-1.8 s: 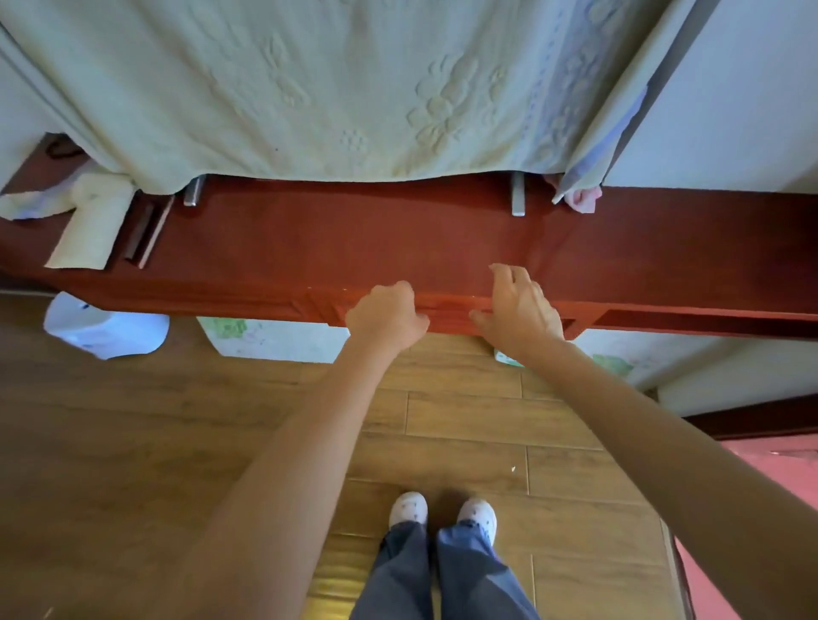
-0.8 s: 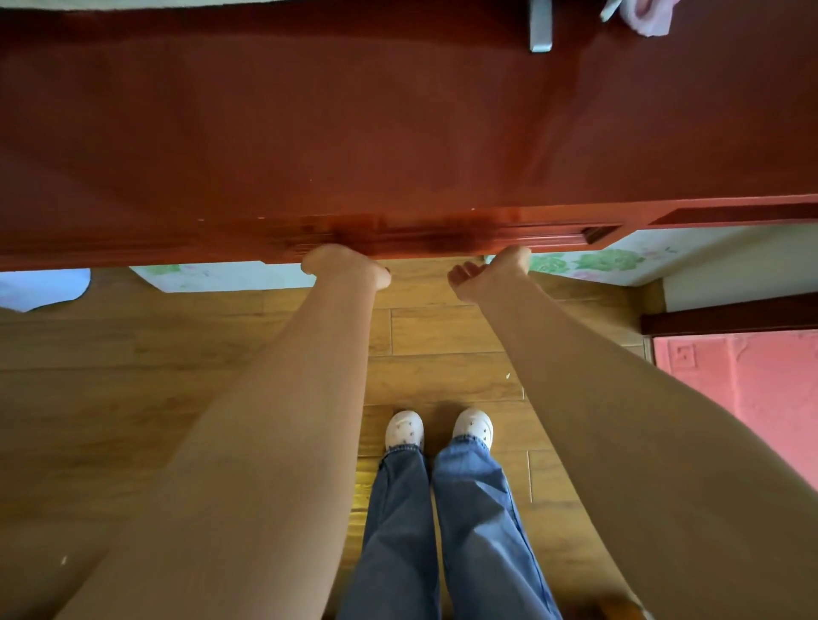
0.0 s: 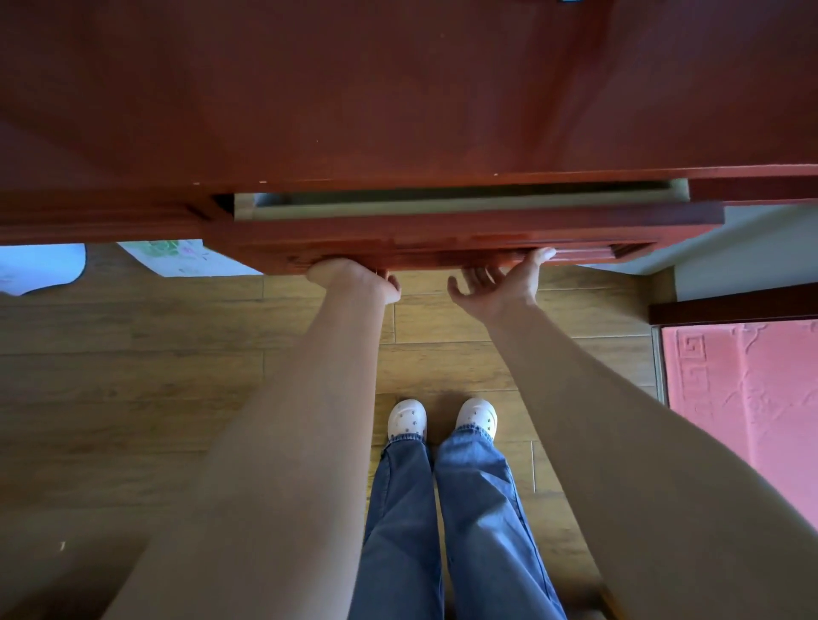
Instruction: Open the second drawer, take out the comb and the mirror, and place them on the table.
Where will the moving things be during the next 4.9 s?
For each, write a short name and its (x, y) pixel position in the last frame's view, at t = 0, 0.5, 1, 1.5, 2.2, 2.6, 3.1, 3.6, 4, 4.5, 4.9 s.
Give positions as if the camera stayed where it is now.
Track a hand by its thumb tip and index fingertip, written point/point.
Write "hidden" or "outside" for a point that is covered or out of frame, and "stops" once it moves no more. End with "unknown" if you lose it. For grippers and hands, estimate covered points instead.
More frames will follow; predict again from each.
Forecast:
red-fronted wooden drawer: (460, 228) (462, 269) (462, 295) (465, 315) (463, 327) stops
left hand: (331, 263)/(359, 240) (333, 332)/(369, 311) (341, 383)/(369, 363) (349, 422)/(374, 406) (295, 459)/(325, 437) (331, 426)/(219, 471) (398, 388)/(334, 322) (377, 319)/(330, 251) (370, 298)/(323, 239) (359, 308)/(341, 251) (363, 309)/(336, 260)
right hand: (548, 234)/(482, 245) (550, 311)/(478, 311) (551, 368)/(482, 362) (549, 424)/(495, 414) (551, 431)/(505, 430) (604, 459)/(629, 437) (508, 379)/(591, 302) (464, 300)/(539, 218) (444, 285)/(515, 231) (454, 289)/(515, 254) (457, 291)/(516, 255)

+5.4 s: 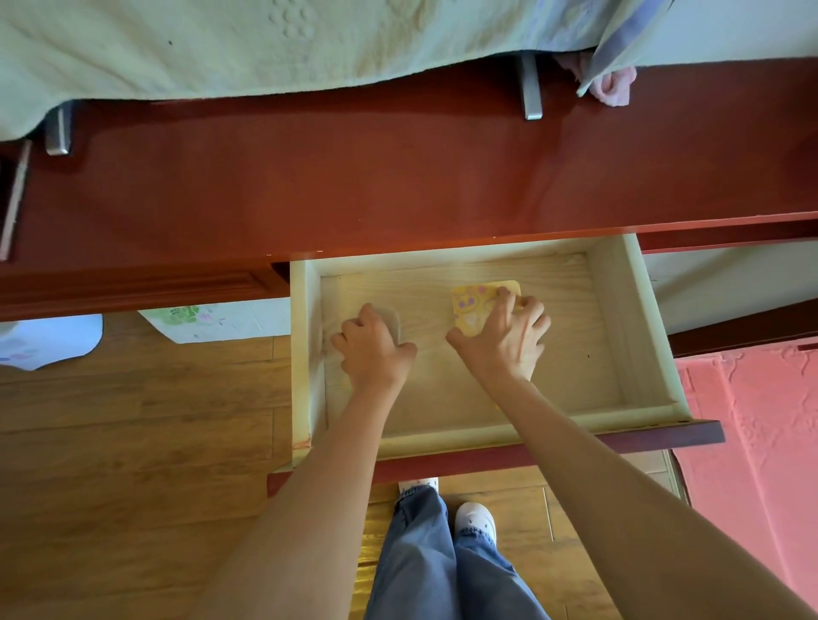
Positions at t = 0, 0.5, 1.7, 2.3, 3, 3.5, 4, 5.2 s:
cream comb: (383, 327) (400, 286) (382, 136) (373, 146) (373, 138) hidden hidden (371, 161)
yellow hand mirror: (483, 309) (500, 283) (500, 102) (473, 132) (468, 137) (473, 149) stops
left hand: (407, 342)/(365, 306) (423, 300)/(364, 248) (416, 130)/(354, 88) (393, 144)/(351, 111) (403, 139)/(367, 116) (413, 145)/(411, 44) (415, 199)/(419, 78) (490, 457)/(483, 364)
right hand: (453, 331)/(503, 296) (465, 309)/(529, 268) (465, 122)/(528, 73) (441, 144)/(493, 105) (438, 152)/(494, 111) (441, 158)/(467, 49) (448, 222)/(486, 85) (532, 495)/(569, 380)

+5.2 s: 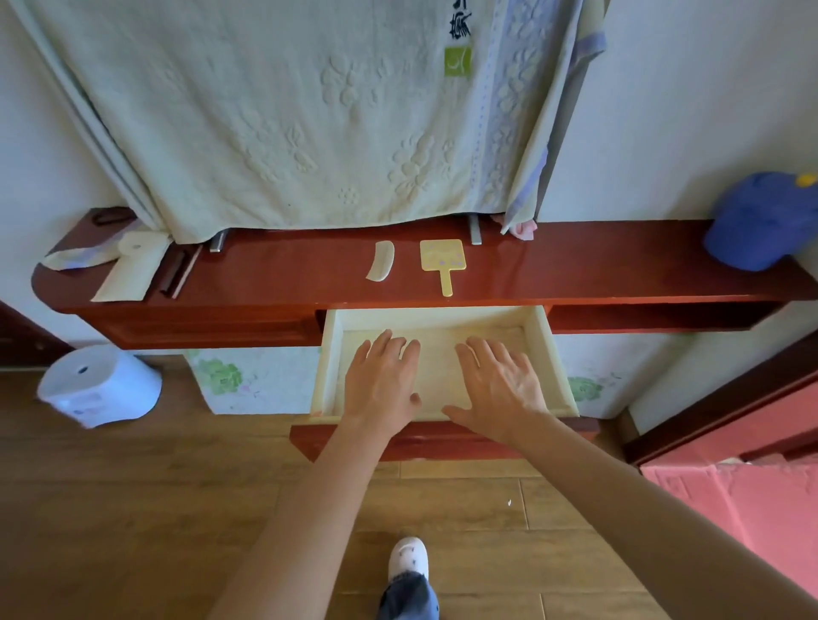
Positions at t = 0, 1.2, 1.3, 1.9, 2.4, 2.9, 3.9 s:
red-fronted wooden drawer: (441, 384) (442, 383) (441, 382) (439, 360) (435, 341) (432, 328) (429, 318)
left hand: (421, 388)/(417, 333) (390, 460)/(391, 432) (391, 449)/(393, 422) (388, 401)/(392, 375) (393, 347)/(393, 294) (390, 329)/(398, 300) (375, 297)/(394, 297)
right hand: (440, 402)/(459, 340) (492, 461)/(479, 438) (489, 457)/(479, 436) (478, 404)/(469, 381) (466, 352)/(467, 305) (457, 347)/(470, 310) (472, 330)/(468, 308)

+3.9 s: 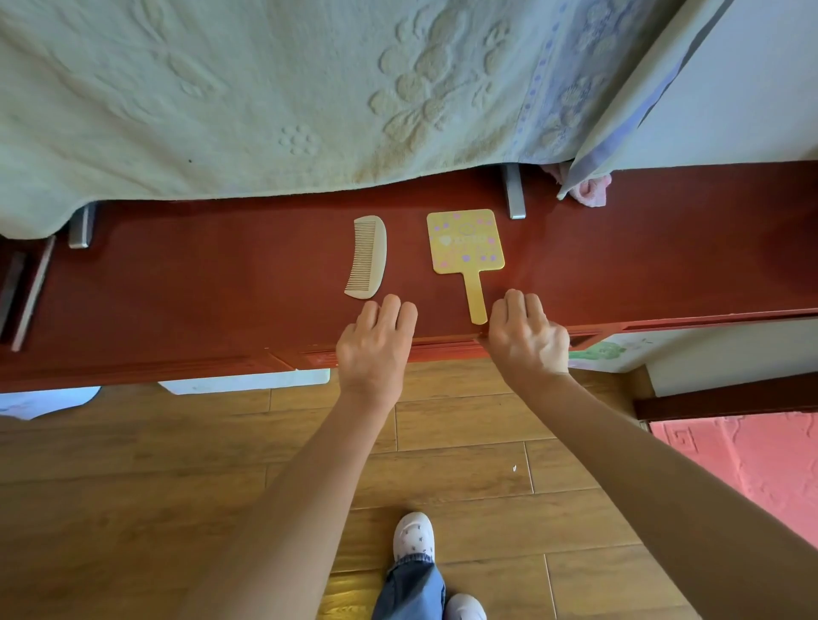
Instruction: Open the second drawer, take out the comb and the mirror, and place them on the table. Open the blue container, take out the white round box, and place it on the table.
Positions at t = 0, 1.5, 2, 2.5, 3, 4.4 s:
red-fronted wooden drawer: (447, 350) (539, 377) stops
left hand: (363, 328)/(393, 329) outside unknown
right hand: (510, 360)/(511, 338) outside unknown

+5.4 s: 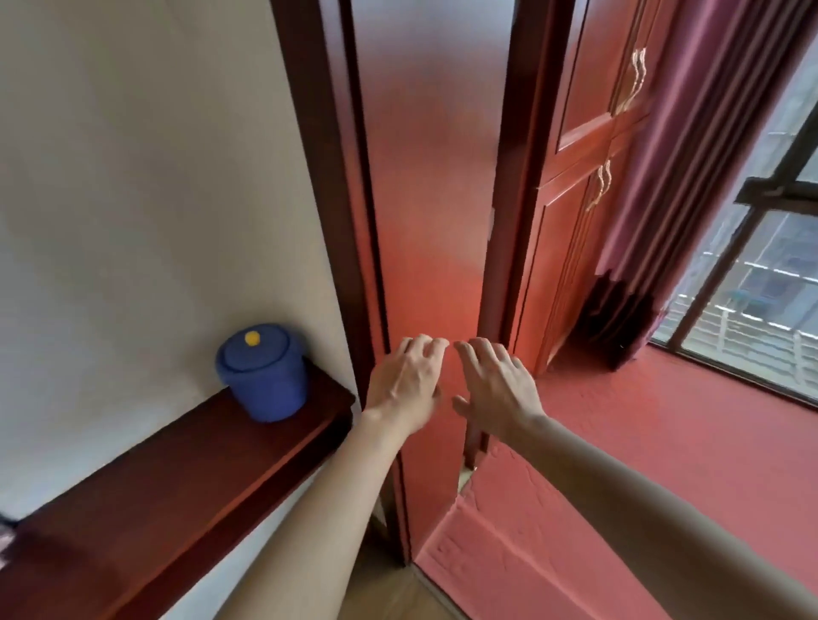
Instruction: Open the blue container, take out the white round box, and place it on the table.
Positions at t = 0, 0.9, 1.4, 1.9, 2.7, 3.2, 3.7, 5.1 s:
blue lid with yellow knob: (254, 346) (254, 346) (254, 346) (254, 346) (252, 351) (240, 277) (238, 269) (236, 327)
white round box: hidden hidden hidden hidden hidden (259, 350) (280, 348) (167, 350)
left hand: (437, 376)/(443, 335) (196, 489)/(165, 442) (153, 407)/(126, 368) (131, 382)/(108, 348) (190, 372)/(181, 344) (230, 350)/(223, 334) (275, 351)/(263, 345) (155, 346)/(143, 346)
right hand: (448, 396)/(455, 338) (246, 442)/(229, 384) (197, 375)/(191, 333) (166, 351)/(163, 318) (245, 345)/(255, 343) (249, 265)/(247, 259) (249, 257)/(247, 251) (246, 319)/(239, 313)

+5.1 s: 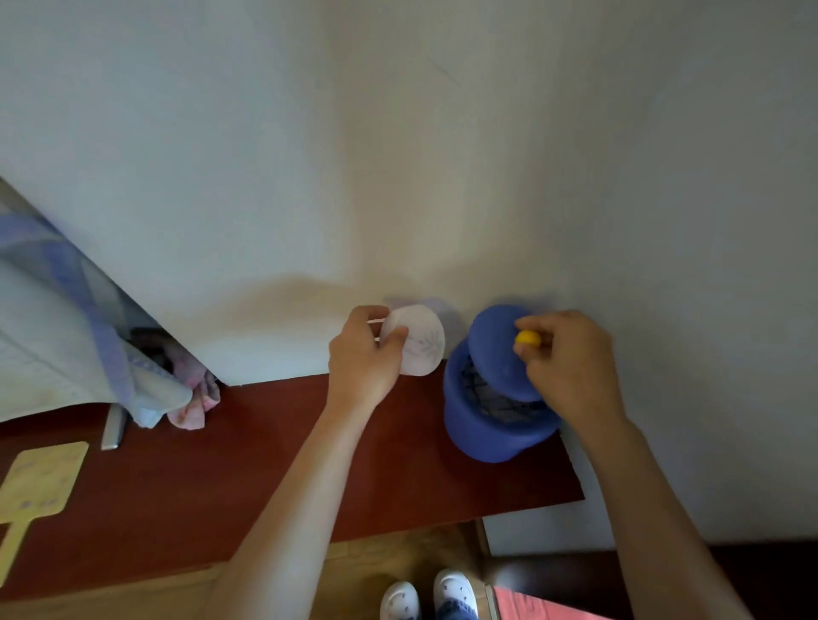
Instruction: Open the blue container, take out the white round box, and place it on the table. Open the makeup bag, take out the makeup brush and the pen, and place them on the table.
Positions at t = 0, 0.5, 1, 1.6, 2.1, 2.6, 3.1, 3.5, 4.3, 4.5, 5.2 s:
blue lid with yellow knob: (509, 350) (497, 379) (490, 387) (490, 387) (490, 387) hidden hidden hidden hidden hidden hidden
white round box: (413, 339) (388, 353) (383, 360) (317, 383) (95, 448) outside (63, 493) (69, 492) (49, 519) stops
left hand: (401, 320)/(388, 307) (373, 336)/(357, 316) (364, 348)/(355, 328) (287, 383)/(294, 358) (103, 452)/(79, 434) (12, 524)/outside (82, 514)/(62, 496) (92, 511)/(67, 493) outside outside unknown
right hand: (526, 341)/(518, 320) (508, 367)/(504, 348) (446, 343)/(466, 292) (310, 418)/(329, 338) (105, 489)/(122, 392) (26, 530)/(28, 441) (87, 519)/(90, 450) (91, 520)/(97, 449) outside outside unknown

